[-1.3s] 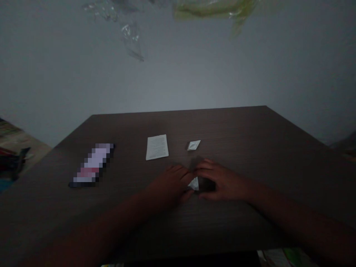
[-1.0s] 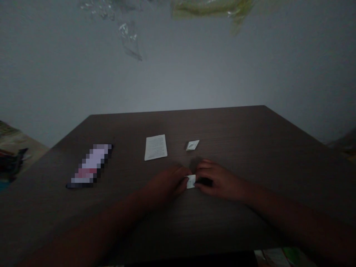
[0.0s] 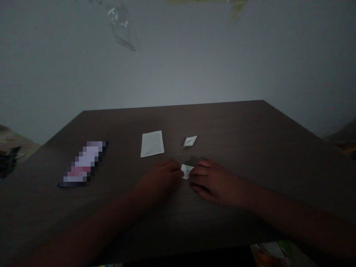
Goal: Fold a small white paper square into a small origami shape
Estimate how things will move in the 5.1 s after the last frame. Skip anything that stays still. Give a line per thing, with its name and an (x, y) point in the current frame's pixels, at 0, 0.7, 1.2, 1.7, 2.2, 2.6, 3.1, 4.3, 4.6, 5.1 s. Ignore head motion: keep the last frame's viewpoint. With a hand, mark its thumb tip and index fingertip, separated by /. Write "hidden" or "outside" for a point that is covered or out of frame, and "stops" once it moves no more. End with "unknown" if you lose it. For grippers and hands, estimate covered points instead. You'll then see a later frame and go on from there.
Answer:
left hand: (178, 178)/(179, 183) (180, 183)/(183, 178) (181, 177)/(186, 179) (178, 177)/(184, 180) (178, 172)/(181, 175) (181, 172)/(182, 176) (180, 173)/(181, 177) (180, 174)/(184, 169) stops
right hand: (191, 188)/(188, 189) (192, 189)/(188, 185) (193, 179)/(193, 183) (192, 180)/(191, 181) (192, 172)/(194, 176) (190, 168)/(195, 173) (191, 179)/(183, 175) (192, 183)/(182, 174) (193, 182)/(185, 172) (192, 184)/(182, 170)

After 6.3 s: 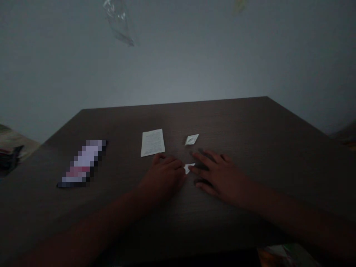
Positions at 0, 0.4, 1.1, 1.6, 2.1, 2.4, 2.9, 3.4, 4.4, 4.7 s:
small folded white paper: (187, 168) (188, 168) (192, 169) (191, 168) (191, 170) (191, 168) (193, 167) (192, 168) (196, 172) (195, 173)
left hand: (182, 173)/(183, 177) (184, 176)/(183, 179) (182, 180)/(190, 179) (180, 187)/(190, 181) (185, 173)/(190, 173) (187, 172)/(191, 173) (187, 169)/(189, 172) (185, 171)/(189, 176) (189, 177)/(193, 177) (188, 179)/(194, 178)
right hand: (195, 183)/(187, 169) (199, 173)/(197, 164) (194, 168)/(191, 171) (195, 177)/(191, 171) (196, 180)/(189, 172) (195, 174)/(190, 173) (194, 171)/(192, 173) (194, 171)/(193, 173) (195, 173)/(192, 177) (197, 174)/(195, 178)

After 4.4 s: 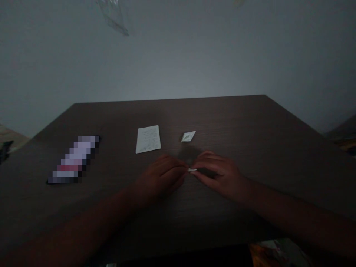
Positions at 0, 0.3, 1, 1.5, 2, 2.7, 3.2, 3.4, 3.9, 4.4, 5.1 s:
small folded white paper: (191, 170) (190, 171) (187, 170) (189, 170) (189, 170) (190, 172) (191, 171) (187, 173) (185, 170) (186, 163) (187, 168)
left hand: (185, 175)/(188, 175) (183, 177)/(189, 176) (182, 170)/(184, 171) (182, 178)/(187, 179) (180, 179)/(187, 182) (176, 183)/(188, 182) (175, 183)/(188, 180) (180, 183)/(184, 181) (181, 175)/(185, 172) (183, 168)/(182, 164) (186, 170)/(187, 165)
right hand: (190, 171)/(188, 175) (192, 172)/(190, 176) (190, 175)/(190, 180) (189, 176)/(189, 179) (190, 182)/(189, 179) (191, 169)/(191, 173) (191, 160)/(193, 164) (194, 158)/(195, 162) (192, 166)/(193, 169) (186, 171)/(189, 170) (185, 169)/(188, 164)

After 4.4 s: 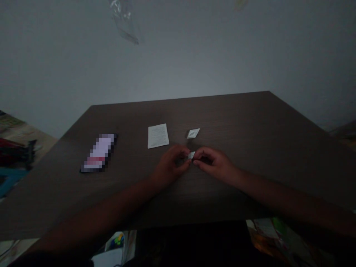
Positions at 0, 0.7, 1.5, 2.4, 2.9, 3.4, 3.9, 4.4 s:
small folded white paper: (191, 156) (192, 160) (196, 157) (197, 161) (193, 159) stops

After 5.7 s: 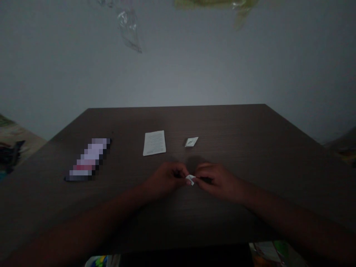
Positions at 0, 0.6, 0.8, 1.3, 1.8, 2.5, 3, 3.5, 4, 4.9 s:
small folded white paper: (190, 179) (191, 184) (194, 184) (192, 180) (191, 179) (190, 182) (192, 183) (192, 177) (190, 167) (191, 173)
left hand: (193, 179)/(186, 183) (193, 181)/(189, 188) (193, 180)/(192, 185) (191, 181)/(190, 186) (191, 186)/(190, 187) (191, 188)/(188, 191) (189, 182)/(190, 186) (186, 174)/(185, 178) (181, 167)/(175, 170) (186, 176)/(187, 176)
right hand: (190, 180)/(194, 188) (189, 183)/(193, 188) (191, 179)/(198, 187) (191, 179)/(194, 183) (192, 178)/(195, 184) (193, 181)/(194, 187) (191, 181)/(194, 186) (193, 174)/(194, 179) (197, 166)/(199, 169) (193, 175)/(196, 172)

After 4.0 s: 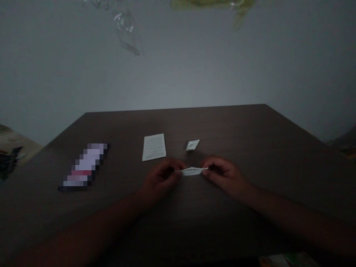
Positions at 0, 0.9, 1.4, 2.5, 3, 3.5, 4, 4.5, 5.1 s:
small folded white paper: (192, 171) (193, 178) (194, 177) (193, 183) (194, 184) (193, 183) (194, 180) (194, 182) (191, 176)
left hand: (182, 172)/(176, 175) (188, 181)/(189, 181) (188, 182)/(195, 182) (192, 192)/(192, 179) (191, 193)/(193, 178) (190, 192)/(193, 178) (180, 191)/(195, 186) (182, 192)/(196, 186) (183, 187)/(191, 183)
right hand: (200, 171)/(201, 174) (195, 180)/(198, 176) (196, 177)/(194, 169) (195, 188)/(192, 179) (194, 181)/(193, 178) (194, 172)/(193, 174) (198, 177)/(197, 179) (198, 169)/(198, 172) (199, 168)/(197, 172)

